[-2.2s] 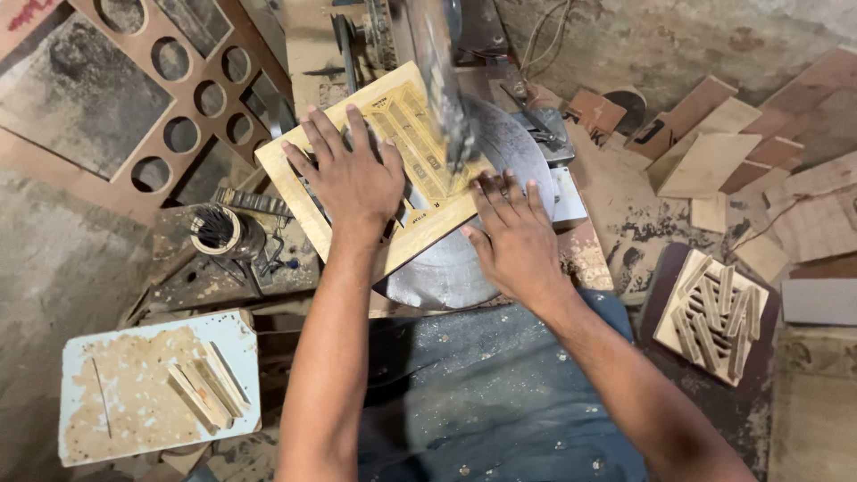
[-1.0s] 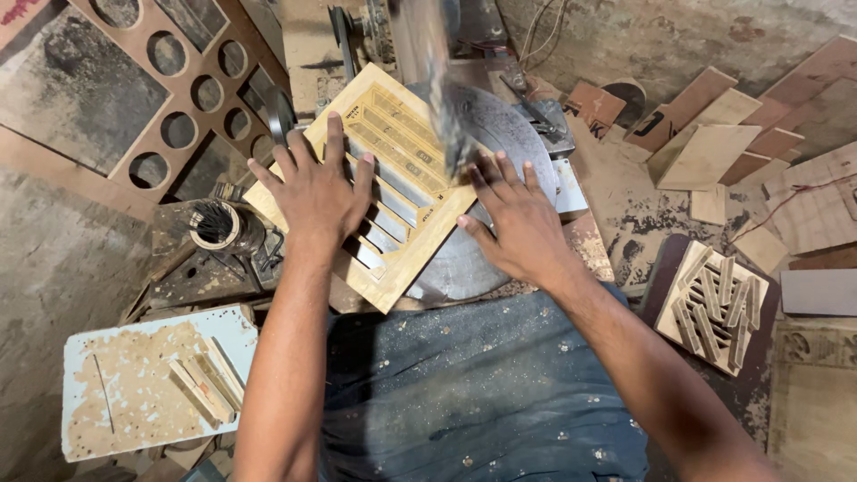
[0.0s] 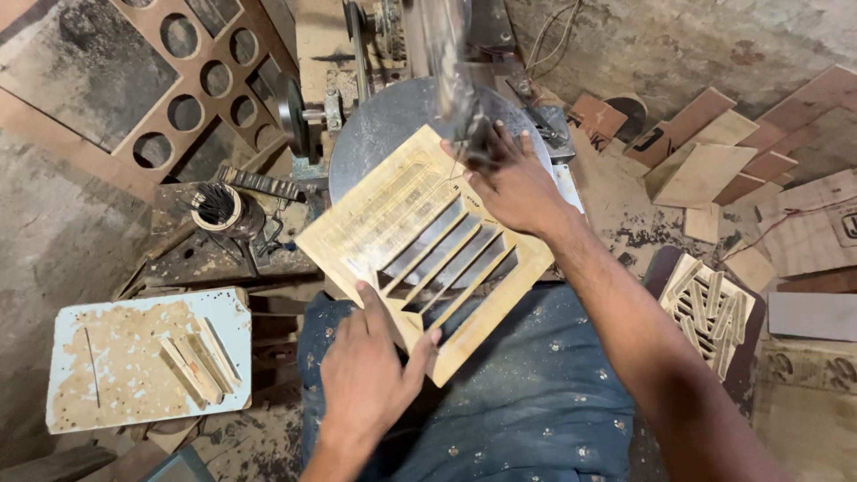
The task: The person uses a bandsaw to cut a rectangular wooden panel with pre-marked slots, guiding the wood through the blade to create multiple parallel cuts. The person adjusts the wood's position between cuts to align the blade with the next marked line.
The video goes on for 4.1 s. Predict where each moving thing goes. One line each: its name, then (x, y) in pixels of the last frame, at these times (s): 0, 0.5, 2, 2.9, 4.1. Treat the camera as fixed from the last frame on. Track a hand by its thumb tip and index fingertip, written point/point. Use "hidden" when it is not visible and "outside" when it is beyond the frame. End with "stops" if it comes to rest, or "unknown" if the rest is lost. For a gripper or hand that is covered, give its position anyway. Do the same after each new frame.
left hand: (433, 334)/(356, 286) (369, 272)/(406, 232) (368, 257)/(406, 218) (366, 275)/(401, 214) (419, 167)/(422, 138)
right hand: (470, 176)/(451, 148) (470, 178)/(456, 148) (473, 167)/(471, 151) (476, 164)/(459, 138) (489, 210)/(489, 181)

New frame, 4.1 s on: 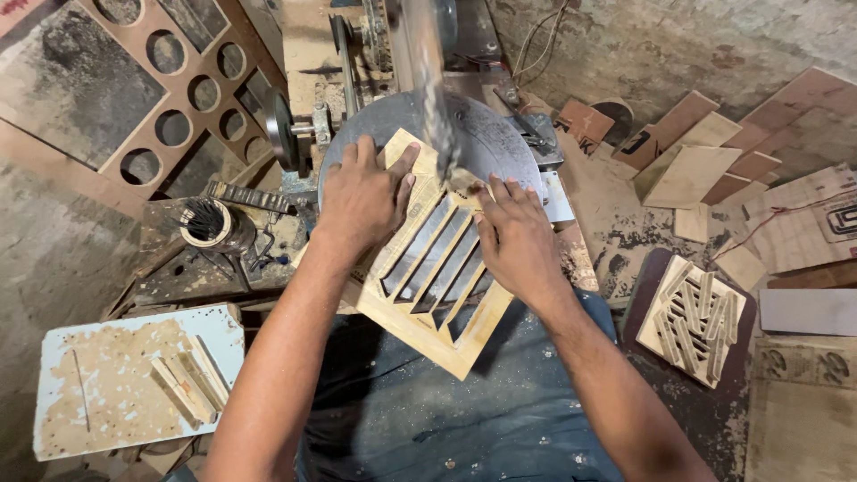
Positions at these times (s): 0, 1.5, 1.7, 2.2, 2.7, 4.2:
slotted yellow wooden panel: (431, 253) (474, 237) (479, 233) (478, 222) (476, 224) (468, 227)
left hand: (412, 178)/(413, 149) (440, 250)/(392, 217) (532, 321)/(450, 255) (493, 313)/(453, 251) (475, 323)/(444, 249) (422, 324)/(415, 240)
right hand: (482, 219)/(482, 190) (471, 171)/(460, 143) (468, 169)/(462, 153) (474, 171)/(463, 145) (481, 180)/(468, 150) (470, 187)/(460, 148)

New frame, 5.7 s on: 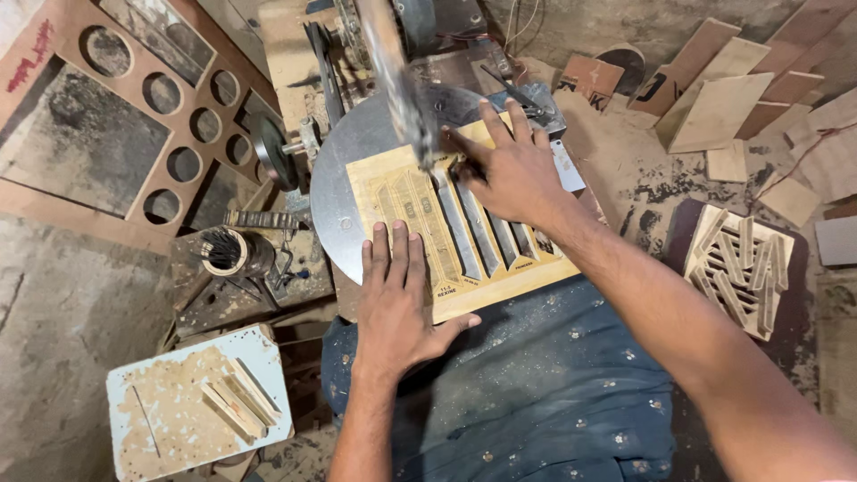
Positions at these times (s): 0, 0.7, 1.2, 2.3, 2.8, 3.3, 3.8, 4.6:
slotted yellow wooden panel: (463, 218) (462, 215) (462, 210) (459, 204) (458, 199) (459, 196) (457, 193) (462, 184)
left hand: (478, 316)/(410, 236) (474, 311)/(408, 232) (474, 307)/(407, 228) (470, 297)/(405, 219) (469, 292)/(404, 216) (468, 287)/(403, 212) (465, 283)/(401, 207) (473, 276)/(408, 196)
right hand: (462, 174)/(447, 134) (471, 176)/(447, 132) (469, 171)/(446, 127) (461, 159)/(449, 122) (459, 156)/(443, 115) (463, 153)/(446, 117) (463, 148)/(442, 107) (482, 148)/(466, 106)

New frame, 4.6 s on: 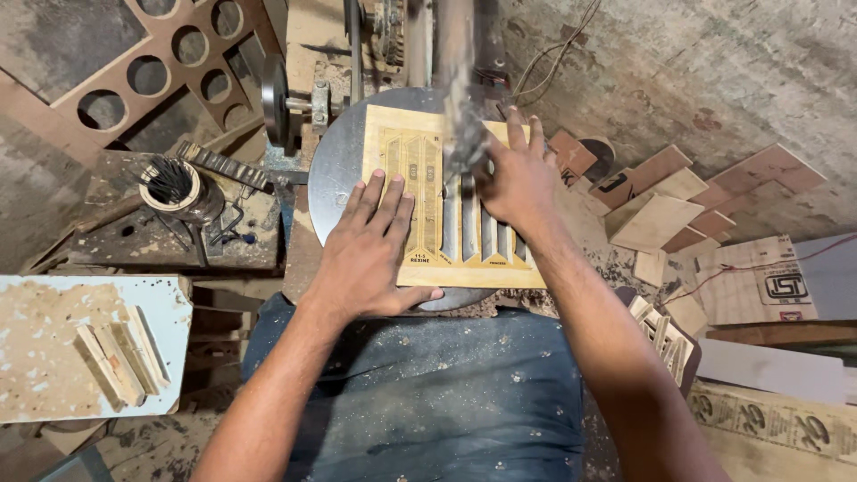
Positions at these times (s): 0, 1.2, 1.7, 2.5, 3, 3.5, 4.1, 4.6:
slotted yellow wooden panel: (454, 201) (449, 193) (444, 184) (442, 178) (450, 176) (450, 172) (451, 169) (449, 163)
left hand: (440, 292)/(401, 193) (438, 277)/(397, 183) (435, 274)/(395, 174) (436, 266)/(394, 169) (439, 261)/(398, 165) (438, 259)/(399, 159) (439, 254)/(402, 153) (439, 248)/(400, 152)
right hand: (480, 175)/(478, 131) (475, 171)/(478, 114) (457, 143)/(459, 105) (462, 138)/(458, 96) (467, 151)/(466, 101) (465, 133)/(469, 96) (475, 157)/(470, 93) (481, 137)/(467, 88)

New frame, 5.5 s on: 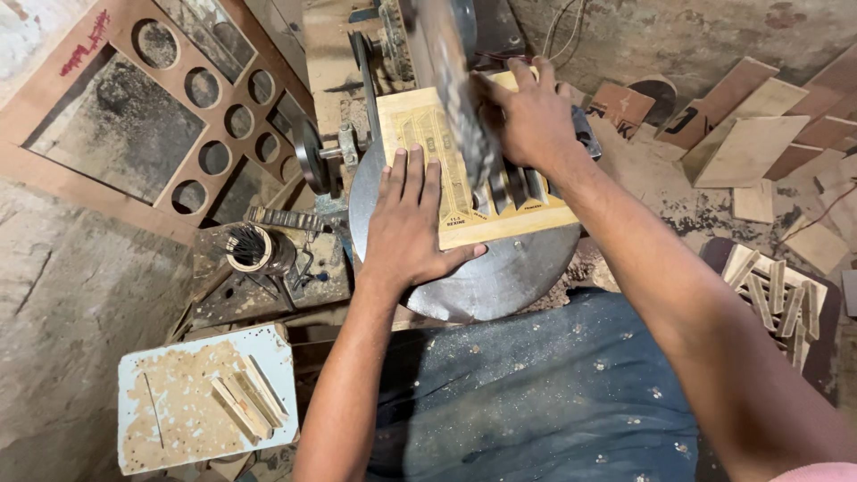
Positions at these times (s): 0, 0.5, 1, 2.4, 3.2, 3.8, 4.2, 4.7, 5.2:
slotted yellow wooden panel: (479, 161) (478, 158) (476, 155) (472, 151) (459, 153) (432, 166) (404, 191) (411, 251) (412, 247)
left hand: (485, 245)/(428, 161) (484, 243)/(439, 157) (486, 239)/(462, 165) (438, 205)/(429, 153) (407, 158)/(388, 111) (394, 183)/(362, 138) (380, 260)/(336, 227) (438, 379)/(417, 316) (410, 316)/(430, 274)
right hand: (490, 117)/(480, 78) (491, 116)/(485, 77) (487, 112)/(482, 68) (481, 263)/(488, 215) (483, 259)/(492, 212) (484, 248)/(493, 202) (484, 230)/(487, 187) (489, 218)/(488, 206) (495, 222)/(478, 180)

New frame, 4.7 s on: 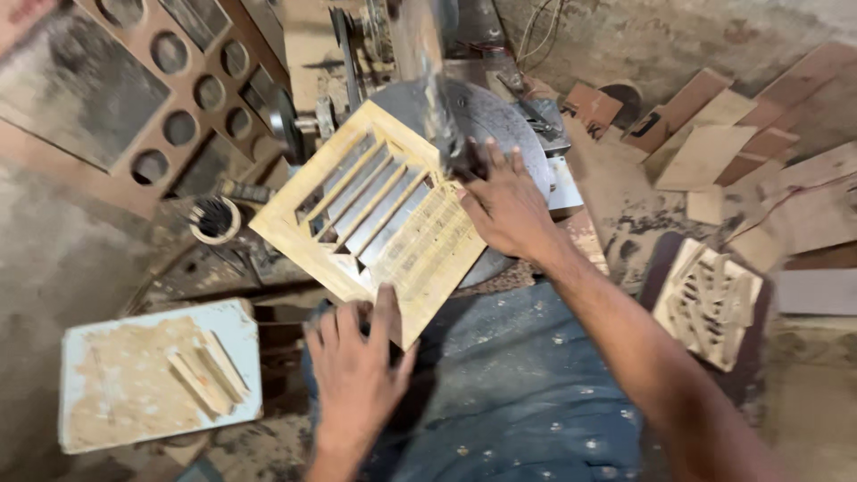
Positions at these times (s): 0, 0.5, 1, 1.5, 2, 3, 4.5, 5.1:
slotted yellow wooden panel: (383, 224) (384, 219) (384, 215) (383, 210) (385, 203) (382, 203) (394, 228) (420, 248)
left hand: (405, 348)/(387, 285) (379, 287)/(401, 245) (378, 281)/(400, 239) (375, 277)/(399, 235) (375, 269)/(399, 227) (373, 268)/(397, 226) (418, 299)/(419, 261) (391, 319)/(453, 268)
right hand: (461, 196)/(461, 185) (466, 200)/(451, 158) (468, 196)/(453, 156) (466, 191)/(451, 151) (467, 184)/(453, 162) (463, 183)/(449, 146) (456, 177)/(457, 161) (448, 173)/(430, 135)

